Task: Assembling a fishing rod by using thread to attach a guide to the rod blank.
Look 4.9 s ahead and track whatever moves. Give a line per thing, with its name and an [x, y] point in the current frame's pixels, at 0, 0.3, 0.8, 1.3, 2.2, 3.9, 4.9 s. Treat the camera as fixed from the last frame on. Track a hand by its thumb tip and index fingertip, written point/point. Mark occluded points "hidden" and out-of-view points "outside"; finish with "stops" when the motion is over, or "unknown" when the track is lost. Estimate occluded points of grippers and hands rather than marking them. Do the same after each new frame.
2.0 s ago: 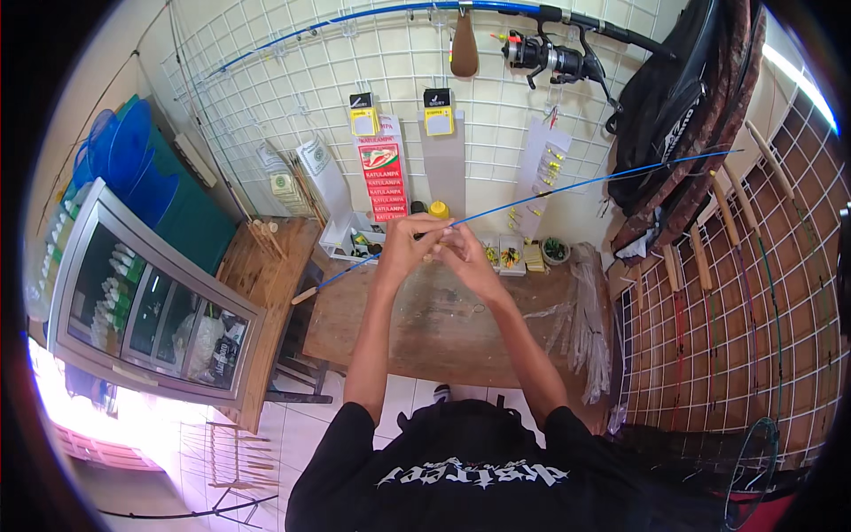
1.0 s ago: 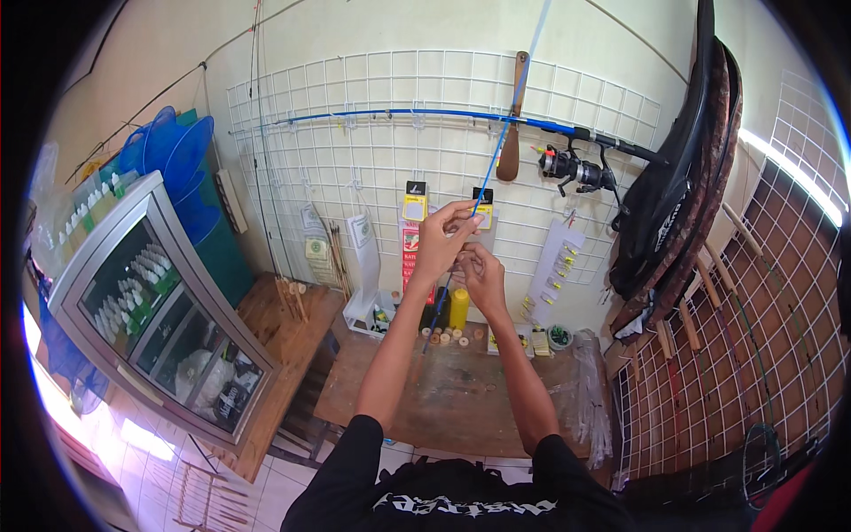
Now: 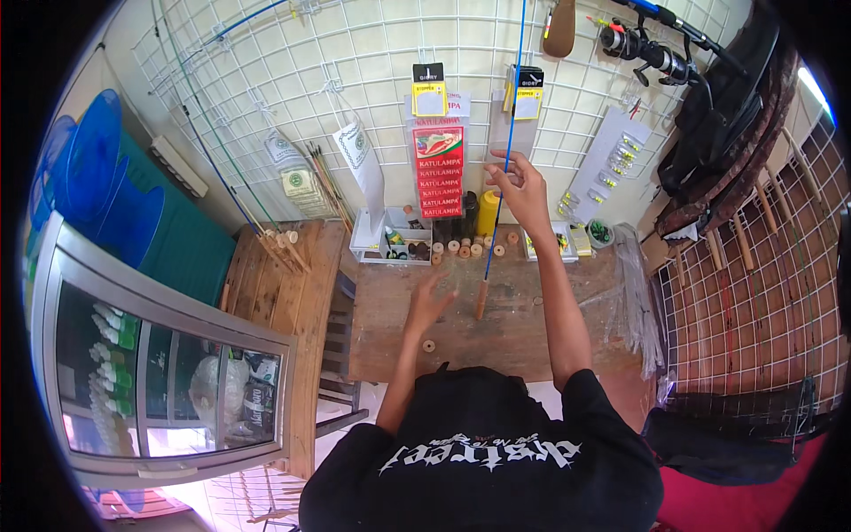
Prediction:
thin blue fishing rod with wooden handle: [508, 157] [508, 155] [511, 149] [516, 117] [490, 128] outside [517, 16]
left hand: [458, 297]/[448, 274] [445, 347]/[431, 323] [483, 287]/[478, 269] [486, 288]/[483, 278] [496, 123]/[495, 108] [519, 2]/[522, 0] [522, 47]/[519, 38]
right hand: [493, 170]/[495, 156] [496, 215]/[504, 197] [497, 243]/[499, 234] [495, 245]/[498, 240] [484, 212]/[485, 204] outside outside

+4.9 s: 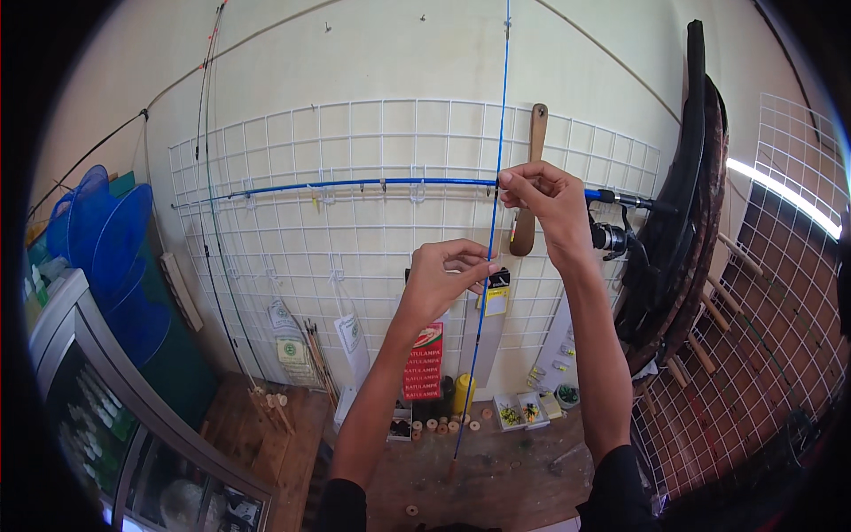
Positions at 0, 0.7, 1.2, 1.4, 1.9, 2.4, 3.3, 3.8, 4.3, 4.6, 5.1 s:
thin blue fishing rod with wooden handle: [492, 239] [496, 255] [499, 262] [495, 276] [490, 305] [477, 316] [464, 353] [467, 354] [465, 357] [463, 356] [459, 361]
left hand: [495, 266]/[493, 255] [494, 279]/[488, 276] [494, 302]/[486, 298] [492, 311]/[484, 308] [485, 333]/[481, 329] [474, 334]/[470, 329] [460, 428]/[456, 415] [456, 448]/[451, 443] [457, 458]/[455, 456] [457, 461]/[456, 458] [455, 471]/[453, 468]
right hand: [506, 177]/[505, 178] [509, 189]/[508, 191] [506, 216]/[512, 208] [501, 250]/[507, 241] [486, 350]/[492, 335] [475, 364]/[481, 352] [462, 403]/[466, 395] [466, 403]/[469, 394] [464, 409]/[467, 400] [456, 429]/[458, 421] [454, 441]/[457, 438]

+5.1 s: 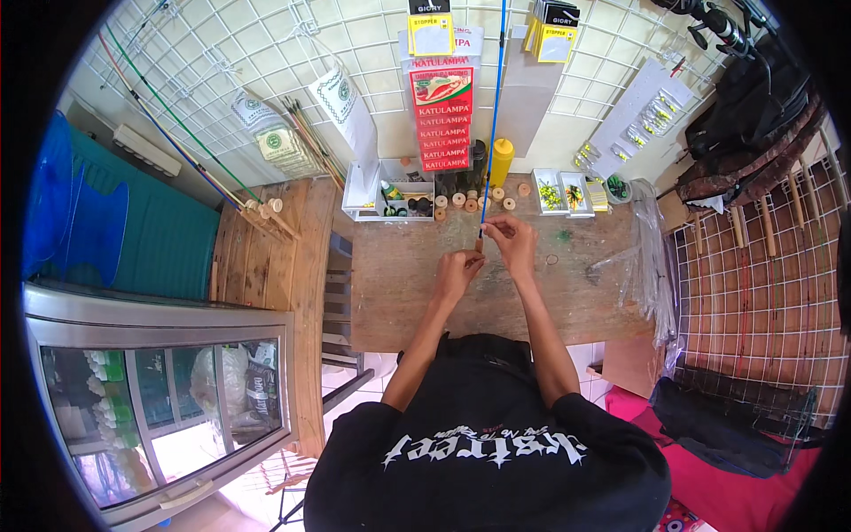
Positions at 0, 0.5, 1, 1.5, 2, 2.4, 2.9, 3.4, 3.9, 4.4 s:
thin blue fishing rod with wooden handle: [495, 122] [491, 147] stops
small wooden line spool: [434, 313] [434, 313] [432, 312] [402, 320] [422, 300] [431, 311] [412, 317] [406, 327] [407, 313] [400, 309]
left hand: [484, 262]/[482, 258] [449, 296]/[435, 267] [439, 320]/[435, 307] [401, 326]/[405, 311] [422, 306]/[424, 290] [429, 318]/[433, 304] [412, 325]/[415, 309] [404, 334]/[409, 314] [406, 322]/[409, 302] [400, 315]/[401, 298]
right hand: [485, 225]/[488, 222] [486, 240]/[488, 236] [486, 252]/[488, 248] [490, 252]/[491, 249] [485, 259]/[499, 239] [438, 300]/[421, 288] [446, 299]/[442, 294] [460, 270]/[461, 265] [443, 314]/[412, 288] [440, 304]/[439, 296]

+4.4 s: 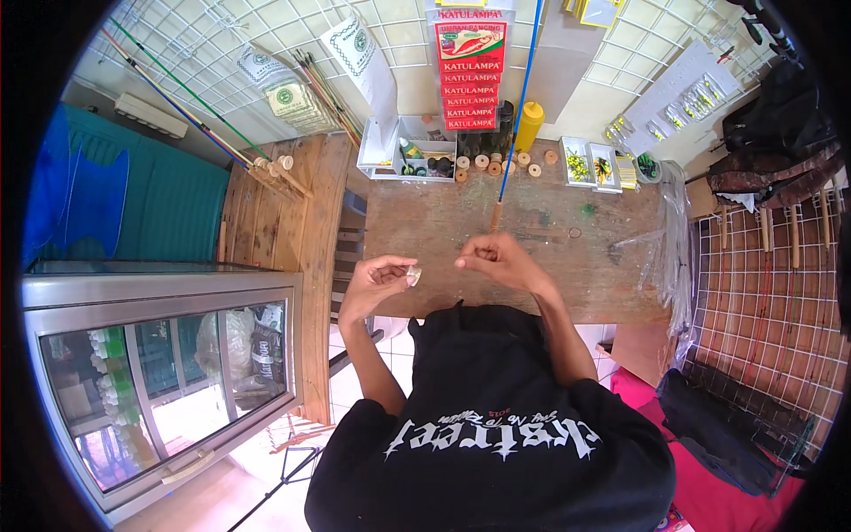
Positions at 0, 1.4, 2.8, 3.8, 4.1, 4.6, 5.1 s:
small wooden line spool: [414, 275] [469, 270] [468, 295] [406, 236] [421, 240] [408, 208] [420, 209]
left hand: [413, 281]/[415, 263] [460, 276]/[463, 256] [463, 294]/[467, 279] [405, 244]/[401, 226] [424, 253]/[426, 239] [410, 214]/[400, 203] [390, 212]/[405, 200]
right hand: [457, 273]/[456, 263] [483, 249]/[485, 249] [491, 250]/[492, 253] [534, 226]/[530, 228] [562, 214]/[555, 217] [527, 248]/[523, 249] [524, 229]/[522, 232]

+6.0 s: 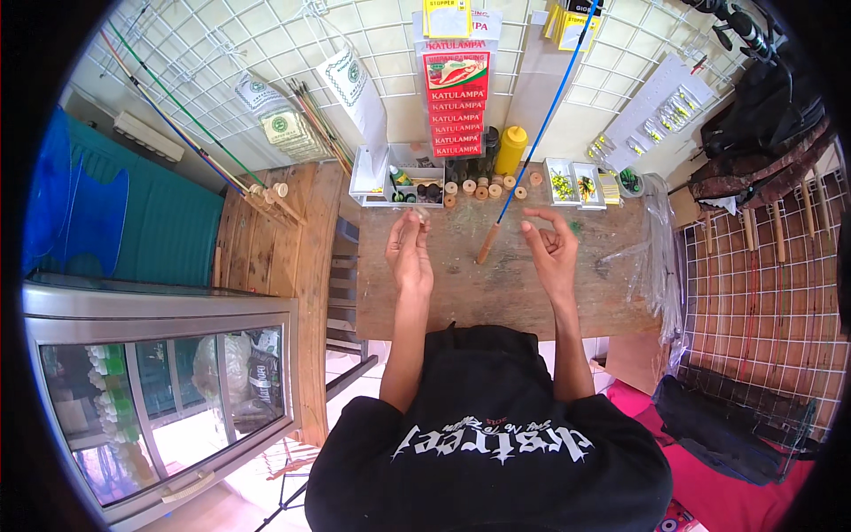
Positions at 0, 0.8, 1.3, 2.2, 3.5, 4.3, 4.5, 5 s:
small wooden line spool: [420, 217] [487, 263] [461, 211] [477, 232] [489, 248] [484, 258] stops
left hand: [413, 218]/[410, 210] [474, 256]/[481, 245] [447, 213]/[451, 202] [459, 232]/[465, 215] [482, 256]/[483, 236] [482, 253]/[482, 250] stops
right hand: [523, 226]/[521, 221] [522, 201]/[527, 196] [485, 252]/[487, 247] [497, 249]/[497, 244] [505, 236]/[505, 227] [496, 263]/[493, 249] [489, 271]/[498, 242] [489, 265]/[491, 254]

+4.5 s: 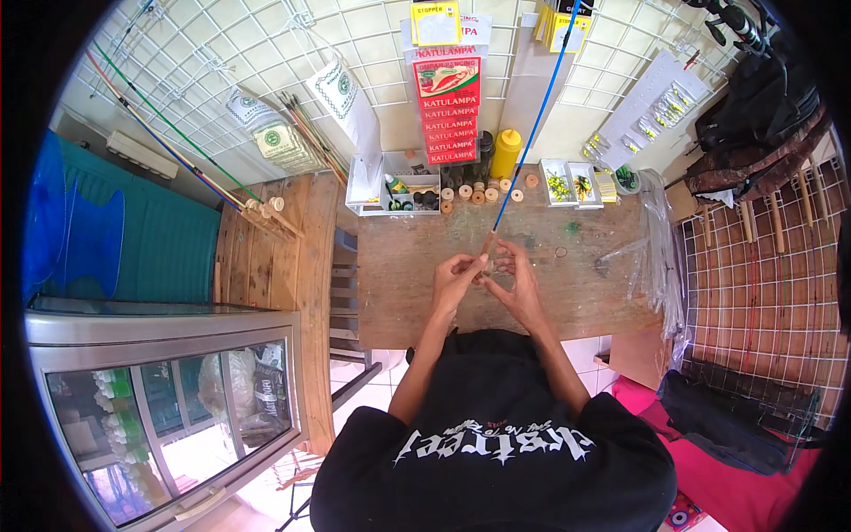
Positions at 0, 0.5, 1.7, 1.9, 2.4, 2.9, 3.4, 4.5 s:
thin blue fishing rod with wooden handle: [539, 120] [539, 120] [574, 82] [556, 71] [530, 77] [530, 111] [507, 117] [498, 129]
left hand: [483, 259]/[482, 260] [484, 260]/[485, 255] [487, 259]/[480, 246] [488, 264]/[482, 250] [488, 273]/[484, 258] [483, 270]/[478, 254] [479, 273]/[477, 255] [470, 270]/[464, 255]
right hand: [490, 276]/[497, 246] [489, 270]/[490, 258] [510, 196]/[505, 193] [505, 199]/[501, 193] [492, 199]/[487, 195] [488, 206]/[481, 191] [483, 201]/[476, 193] [473, 216]/[470, 198]

